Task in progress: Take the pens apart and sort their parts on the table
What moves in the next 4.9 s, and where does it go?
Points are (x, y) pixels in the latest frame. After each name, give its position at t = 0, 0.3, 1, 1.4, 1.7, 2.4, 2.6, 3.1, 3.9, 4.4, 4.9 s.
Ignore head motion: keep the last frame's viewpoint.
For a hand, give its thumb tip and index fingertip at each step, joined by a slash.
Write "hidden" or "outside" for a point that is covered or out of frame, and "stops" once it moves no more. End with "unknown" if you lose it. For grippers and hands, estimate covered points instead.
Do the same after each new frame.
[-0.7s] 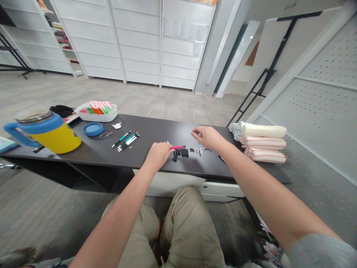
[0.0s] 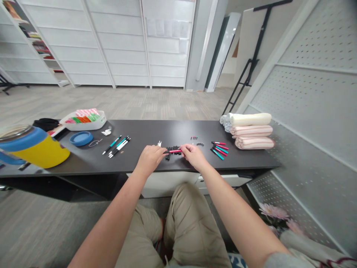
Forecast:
red pen barrel: (175, 152) (176, 152) (174, 152) (176, 152) (177, 153) (175, 154) (177, 154) (178, 154) (180, 155) (181, 154) (182, 153)
black pen grip section: hidden hidden hidden hidden hidden hidden hidden (168, 153) (157, 147) (154, 145) (153, 144)
left hand: (166, 155)/(166, 153) (167, 156)/(166, 154) (166, 152)/(165, 151) (166, 153)/(166, 151) (167, 153)/(166, 152) (167, 154)/(166, 153) (167, 154)/(165, 154) (166, 152)/(163, 156) (155, 143)/(155, 150) (151, 140)/(152, 148) (150, 140)/(151, 147)
right hand: (181, 146)/(182, 154) (181, 146)/(182, 153) (178, 149)/(177, 151) (175, 153)/(174, 152) (174, 154)/(174, 154) (174, 154)/(173, 156) (174, 156)/(173, 155) (174, 156)/(173, 153) (176, 156)/(175, 157) stops

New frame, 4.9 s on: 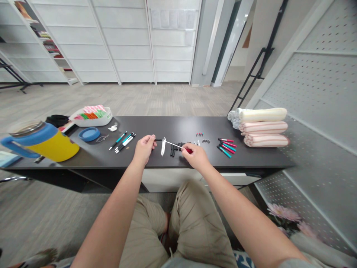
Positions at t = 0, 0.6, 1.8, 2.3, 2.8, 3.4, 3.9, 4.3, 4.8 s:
black pen grip section: (158, 140) (159, 141) (160, 143) (151, 138) hidden hidden hidden hidden hidden
white ink refill: (174, 144) (174, 145) (175, 143) (175, 144) (175, 148) (174, 151) (174, 150) (158, 144) (154, 139)
left hand: (155, 136)/(156, 142) (156, 137)/(157, 142) (160, 139)/(160, 142) (146, 133)/(147, 136) (164, 148)/(167, 148) (168, 152)/(166, 153) (167, 153)/(165, 153) (155, 151)/(154, 154) (162, 147)/(161, 148)

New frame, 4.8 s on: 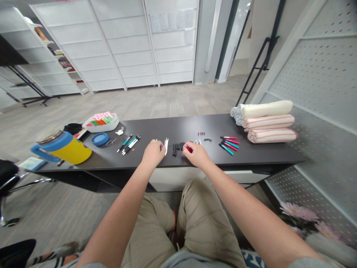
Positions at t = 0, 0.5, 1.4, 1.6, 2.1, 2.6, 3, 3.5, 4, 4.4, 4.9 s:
red pen barrel: (189, 149) (189, 150) (197, 151) (196, 150) (194, 147) (194, 148) (192, 148) (190, 153) (188, 152) (191, 148) (199, 148)
white ink refill: (157, 140) (166, 137) (166, 148) (161, 148) stops
left hand: (164, 147)/(163, 148) (170, 144)/(170, 146) (171, 147)/(171, 144) (158, 144)/(160, 142) (152, 144)/(157, 139) (152, 142)/(153, 135) (152, 140)/(153, 141) (153, 141)/(156, 142) stops
right hand: (185, 150)/(185, 153) (184, 150)/(185, 153) (190, 150)/(190, 151) (193, 150)/(194, 152) (192, 147)/(195, 149) (190, 148)/(194, 149) (187, 149)/(189, 149) (191, 154)/(191, 155) (191, 154)/(190, 155) (195, 150)/(192, 151) (195, 150)/(197, 148)

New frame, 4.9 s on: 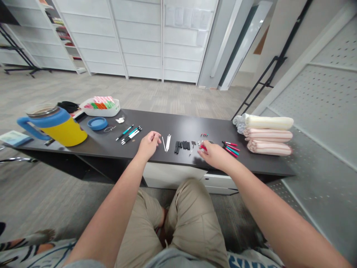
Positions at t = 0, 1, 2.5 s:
red pen barrel: (203, 148) (203, 148) (199, 140)
right hand: (199, 150)/(201, 148) (198, 154)/(199, 150) (201, 143)/(202, 144)

